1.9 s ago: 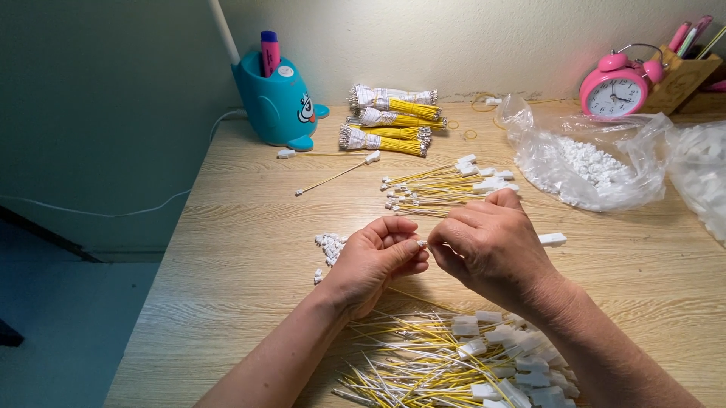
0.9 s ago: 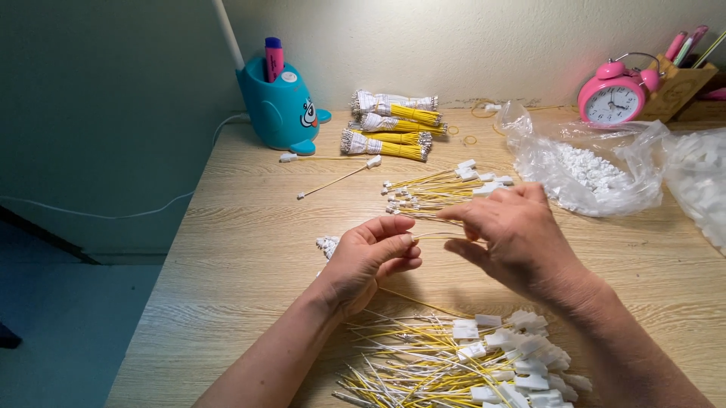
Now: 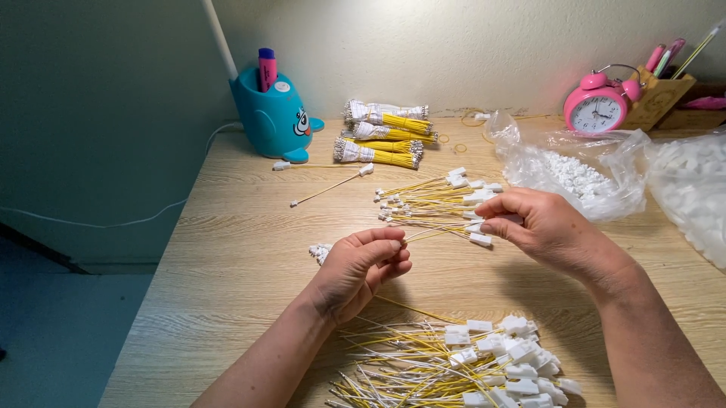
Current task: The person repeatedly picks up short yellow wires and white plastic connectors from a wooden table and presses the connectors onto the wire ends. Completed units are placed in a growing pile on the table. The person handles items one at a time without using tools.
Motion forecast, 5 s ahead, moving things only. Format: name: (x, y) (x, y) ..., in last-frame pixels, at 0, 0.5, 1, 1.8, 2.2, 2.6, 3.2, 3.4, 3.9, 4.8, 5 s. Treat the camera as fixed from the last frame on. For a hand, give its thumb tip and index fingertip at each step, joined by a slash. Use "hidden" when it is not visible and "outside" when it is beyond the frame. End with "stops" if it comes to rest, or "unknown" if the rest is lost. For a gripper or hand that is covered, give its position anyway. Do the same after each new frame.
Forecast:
yellow and white wire pair with white plug: (456, 228) (449, 231) (451, 225) (445, 217) (439, 214) hidden hidden hidden hidden hidden hidden
yellow and white wire pair with white plug: (429, 314) (429, 314) (429, 314) (429, 314) (429, 314) (429, 314) (449, 316) (455, 308) (460, 267) (457, 237) (456, 235)
small white connector: (403, 241) (393, 239) (386, 234) (390, 228) hidden hidden hidden hidden hidden hidden hidden
left hand: (400, 245)/(403, 237) (392, 240)/(394, 235) (386, 235)/(385, 225) (392, 234)/(384, 216) (378, 226)/(374, 206) (398, 271)/(402, 264) (392, 304)/(395, 307) (403, 284)/(403, 288) (439, 283)/(437, 264) (402, 253)/(409, 255) (400, 251)/(407, 253)
right hand: (485, 225)/(478, 218) (485, 228)/(476, 233) (493, 227)/(484, 218) (490, 210)/(507, 239) (481, 216)/(480, 215) (464, 318)/(467, 313) (479, 329)/(477, 322) (486, 318)/(488, 314) (494, 266)/(486, 267) (495, 242)/(489, 221) (492, 238)/(487, 221)

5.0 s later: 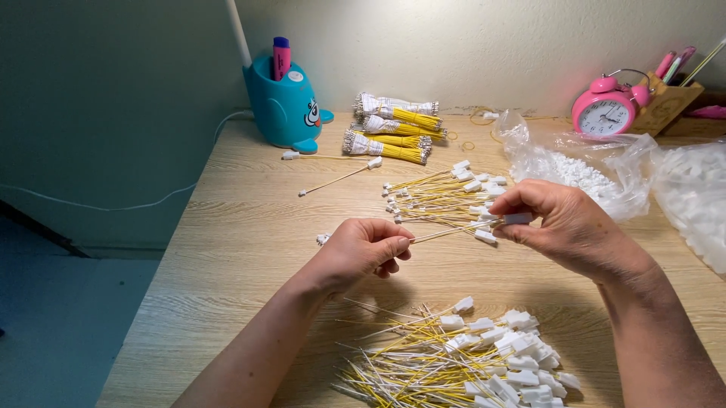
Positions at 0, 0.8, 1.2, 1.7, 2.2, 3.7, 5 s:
yellow and white wire pair with white plug: (463, 229) (476, 254) (476, 246) (482, 241) (481, 243) (486, 236) (496, 231)
left hand: (408, 242)/(414, 245) (420, 259)/(429, 254) (404, 241)/(403, 221) (325, 272)/(324, 234) (332, 269)/(327, 271) (416, 216)/(424, 226) (422, 217)/(428, 230)
right hand: (498, 234)/(494, 217) (428, 253)/(427, 263) (432, 242)/(437, 255) (440, 234)/(446, 245) (438, 237)/(441, 249) (440, 234)/(443, 236) (446, 232)/(453, 241)

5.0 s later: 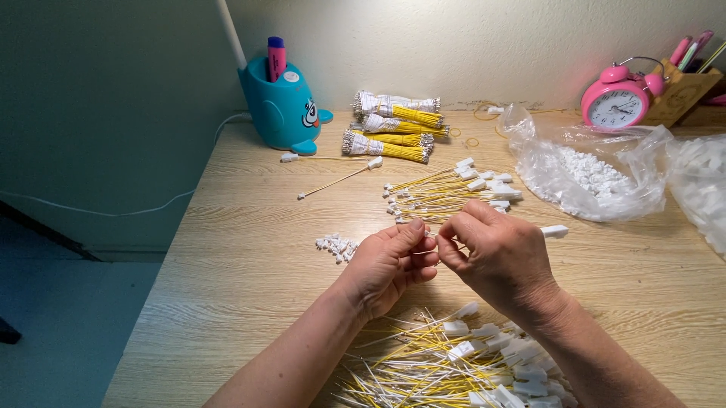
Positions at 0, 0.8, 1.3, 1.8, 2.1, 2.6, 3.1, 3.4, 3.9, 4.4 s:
right hand: (446, 235)/(454, 245) (434, 232)/(428, 225) (434, 239)/(426, 237) (438, 231)/(448, 241) stops

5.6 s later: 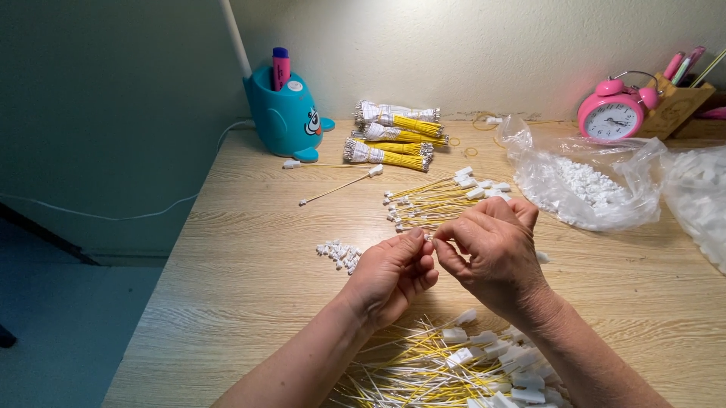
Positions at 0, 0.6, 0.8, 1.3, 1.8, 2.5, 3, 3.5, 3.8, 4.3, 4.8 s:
yellow and white wire pair with white plug: (490, 247) (487, 248) (485, 249) (457, 231) (455, 225) (448, 220) (446, 223) (447, 217) (454, 223) hidden hidden
yellow and white wire pair with white plug: (432, 329) (432, 329) (432, 329) (432, 329) (432, 329) (432, 329) (432, 329) (432, 329) (432, 329) (427, 329) (462, 280)
small white connector: (428, 238) (425, 239) (424, 239) (413, 228) (392, 217) (393, 220) (393, 222) (394, 216) hidden hidden hidden
left hand: (420, 229)/(428, 241) (419, 232)/(426, 244) (419, 232)/(426, 245) (411, 218)/(417, 228) (390, 213)/(389, 210) (389, 217)/(381, 207) (389, 219)/(378, 209) (392, 212)/(387, 209) (402, 220)/(397, 213) (425, 247)/(429, 243) (449, 282)/(456, 288)
right hand: (441, 235)/(443, 246) (435, 236)/(439, 248) (435, 236)/(441, 251) (463, 234)/(456, 196) (492, 234)/(482, 224) (499, 208)/(496, 240) (490, 211)/(489, 245) (490, 205)/(491, 238) (498, 214)/(500, 203) (475, 321)/(467, 316) (512, 267)/(505, 273)

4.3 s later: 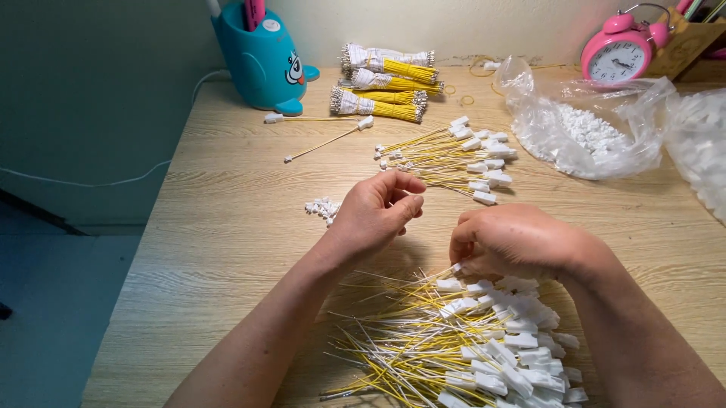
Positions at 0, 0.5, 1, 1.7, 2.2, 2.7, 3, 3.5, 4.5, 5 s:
yellow and white wire pair with white plug: (423, 281) (458, 230) (455, 225) (459, 234) (461, 227) (464, 223) (468, 218) (461, 219) (471, 208) (472, 207)
left hand: (419, 199)/(424, 195) (445, 233)/(452, 240) (396, 230)/(396, 245) (407, 237)/(404, 246) (411, 231)/(408, 237) (413, 233)/(405, 236) (411, 239)/(402, 243) (355, 219)/(362, 204) (399, 204)/(403, 193) (406, 203)/(411, 189)
right hand: (471, 273)/(462, 268) (510, 216)/(503, 223) (508, 220)/(502, 229) (442, 193)/(429, 197) (418, 229)/(419, 241) (421, 224)/(422, 232) (419, 217)/(420, 224) (420, 218)/(419, 225) (425, 206)/(424, 209) (427, 205)/(427, 208)

